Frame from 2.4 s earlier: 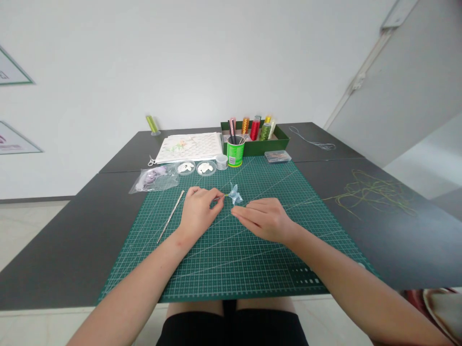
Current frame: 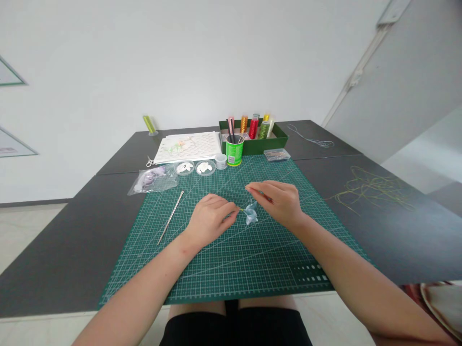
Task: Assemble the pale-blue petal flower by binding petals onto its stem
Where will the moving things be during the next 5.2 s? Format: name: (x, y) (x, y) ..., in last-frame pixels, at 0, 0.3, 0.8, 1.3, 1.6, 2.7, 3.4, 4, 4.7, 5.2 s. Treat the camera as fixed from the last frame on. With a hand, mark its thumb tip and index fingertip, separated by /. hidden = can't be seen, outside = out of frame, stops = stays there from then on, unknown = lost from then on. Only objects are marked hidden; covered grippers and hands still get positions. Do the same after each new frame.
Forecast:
pale-blue petal flower with stem: (250, 213) (254, 218) (246, 204) (226, 183) (235, 192) (251, 213) (230, 185) (239, 198) (251, 217) (243, 200)
thin green binding thread: (245, 192) (245, 192) (239, 195) (226, 206) (233, 205) (242, 195) (228, 205) (236, 201) (242, 195) (237, 200)
left hand: (236, 211)/(237, 212) (239, 215)/(240, 217) (230, 205)/(232, 206) (213, 189)/(214, 192) (222, 198)/(223, 201) (235, 212)/(236, 216) (216, 192)/(218, 193) (226, 201)/(227, 203) (236, 215)/(235, 217) (227, 202)/(230, 203)
right hand: (250, 189)/(246, 190) (248, 186)/(245, 188) (241, 194)/(239, 200) (232, 216)/(228, 216) (240, 210)/(236, 210) (245, 190)/(242, 192) (234, 214)/(230, 216) (245, 207)/(238, 206) (244, 190)/(241, 192) (237, 200)/(240, 207)

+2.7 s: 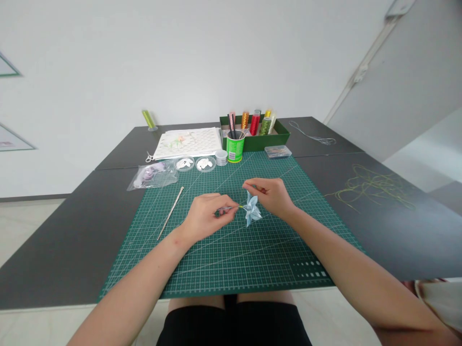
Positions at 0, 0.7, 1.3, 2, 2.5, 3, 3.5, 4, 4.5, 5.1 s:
pale-blue petal flower with stem: (251, 210) (230, 181) (239, 194) (251, 213) (243, 196) (231, 182) (238, 191) (249, 211) (249, 206) (228, 181)
thin green binding thread: (243, 191) (228, 202) (236, 197) (242, 192) (237, 197) (226, 203) (234, 200) (244, 190) (240, 192) (226, 201)
left hand: (235, 208)/(236, 213) (216, 188)/(219, 189) (226, 198)/(227, 200) (236, 211)/(235, 213) (227, 198)/(230, 199) (216, 188)/(218, 190) (224, 194)/(225, 197) (234, 207)/(236, 210) (234, 202)/(236, 204) (217, 187)/(218, 190)
right hand: (245, 186)/(242, 188) (234, 211)/(230, 213) (245, 203)/(239, 202) (244, 186)/(241, 188) (238, 197)/(240, 204) (230, 211)/(227, 214) (240, 205)/(237, 206) (246, 184)/(243, 186) (240, 190)/(238, 193) (230, 208)/(226, 210)

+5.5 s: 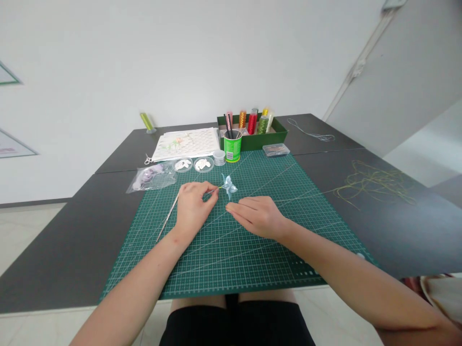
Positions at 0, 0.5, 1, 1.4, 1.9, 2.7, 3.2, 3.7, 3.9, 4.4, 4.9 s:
pale-blue petal flower with stem: (228, 186) (245, 208) (249, 211) (241, 198) (223, 180) (245, 208) (250, 212) (241, 197) (235, 191) stops
thin green binding thread: (225, 203) (238, 191) (239, 189) (235, 193) (224, 199) (236, 195) (239, 192) (234, 195) (226, 208) (232, 204) (229, 197)
left hand: (215, 190)/(217, 193) (232, 207)/(232, 209) (234, 209)/(235, 211) (227, 199)/(228, 201) (213, 187)/(214, 190) (231, 208)/(232, 212) (234, 211)/(234, 214) (226, 200)/(228, 203) (224, 195)/(224, 199) (231, 194)/(226, 198) (229, 195)/(226, 198)
right hand: (231, 210)/(229, 213) (244, 188)/(239, 188) (242, 183)/(240, 184) (237, 192)/(236, 197) (227, 207)/(227, 213) (239, 190)/(235, 194) (240, 186)/(238, 189) (233, 198)/(236, 204) (224, 211)/(226, 216) (229, 206)/(223, 198) (226, 197)/(226, 198)

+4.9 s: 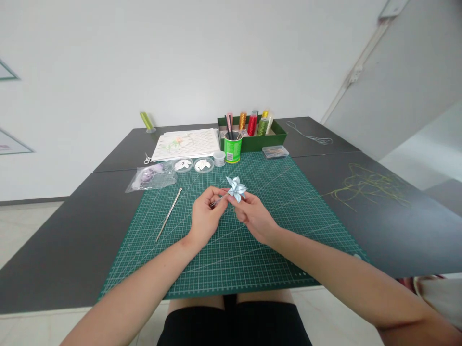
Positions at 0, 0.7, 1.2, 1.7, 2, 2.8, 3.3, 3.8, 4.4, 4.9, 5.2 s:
thin green binding thread: (230, 198) (233, 193) (233, 193) (234, 193) (235, 194) (236, 193) (240, 197) (233, 194) stops
left hand: (229, 196)/(226, 198) (233, 196)/(236, 201) (235, 198)/(236, 200) (235, 198)/(237, 202) (233, 195)/(236, 201) (229, 205)/(234, 199) (227, 202)/(230, 205) (226, 205)/(228, 205) (234, 203)/(235, 203) (232, 207)/(229, 208) (236, 198)/(234, 203)
right hand: (227, 197)/(227, 199) (235, 190)/(231, 193) (233, 190)/(230, 195) (234, 191)/(230, 194) (235, 190)/(230, 193) (234, 189)/(232, 194) (230, 194)/(252, 205) (233, 189)/(232, 196) (234, 193)/(232, 199) (231, 195)/(239, 204) (232, 194)/(230, 198)

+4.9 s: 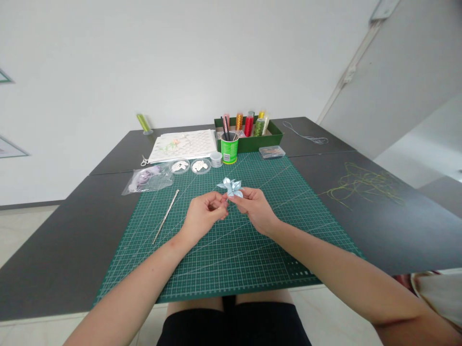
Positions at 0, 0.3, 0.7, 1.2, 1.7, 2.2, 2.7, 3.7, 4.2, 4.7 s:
pale-blue petal flower with stem: (232, 188) (232, 187) (226, 182) (232, 195) (251, 213) (223, 179) (223, 180) (237, 199) (250, 210) (229, 184)
thin green binding thread: (230, 198) (230, 197) (225, 193) (229, 201) (233, 189) (227, 199) (225, 201) (236, 194) (233, 188) (223, 205)
left hand: (229, 208)/(225, 209) (232, 199)/(231, 203) (221, 191)/(221, 193) (221, 199)/(222, 200) (234, 214)/(236, 214) (214, 190)/(214, 183) (217, 190)/(218, 192) (225, 202)/(221, 205) (232, 213)/(234, 215) (213, 192)/(216, 189)
right hand: (227, 196)/(236, 205) (228, 195)/(227, 199) (227, 196)/(229, 204) (234, 201)/(228, 205) (237, 184)/(231, 186) (231, 199)/(227, 204) (230, 201)/(226, 204) (244, 191)/(237, 193) (237, 185)/(231, 186) (229, 207)/(223, 211)

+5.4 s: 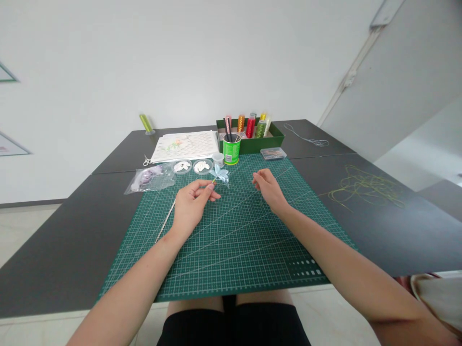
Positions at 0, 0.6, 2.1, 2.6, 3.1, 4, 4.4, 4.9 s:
pale-blue petal flower with stem: (219, 174) (220, 175) (235, 203) (237, 202) (237, 205) (234, 187) (223, 178) (231, 190)
thin green binding thread: (253, 182) (222, 216) (370, 186) (370, 186) (370, 186) (370, 186) (220, 199) (232, 201)
left hand: (215, 184)/(216, 186) (217, 184)/(220, 184) (233, 208)/(226, 217) (235, 205)/(230, 215) (237, 209)/(233, 218) (230, 193)/(232, 195) (216, 187)/(219, 188) (222, 194)/(224, 198)
right hand: (252, 173)/(257, 178) (226, 213)/(224, 225) (235, 212)/(237, 204) (235, 198)/(233, 200) (232, 209)/(240, 206) (225, 204)/(230, 187) (220, 211)/(212, 202) (241, 201)/(230, 207)

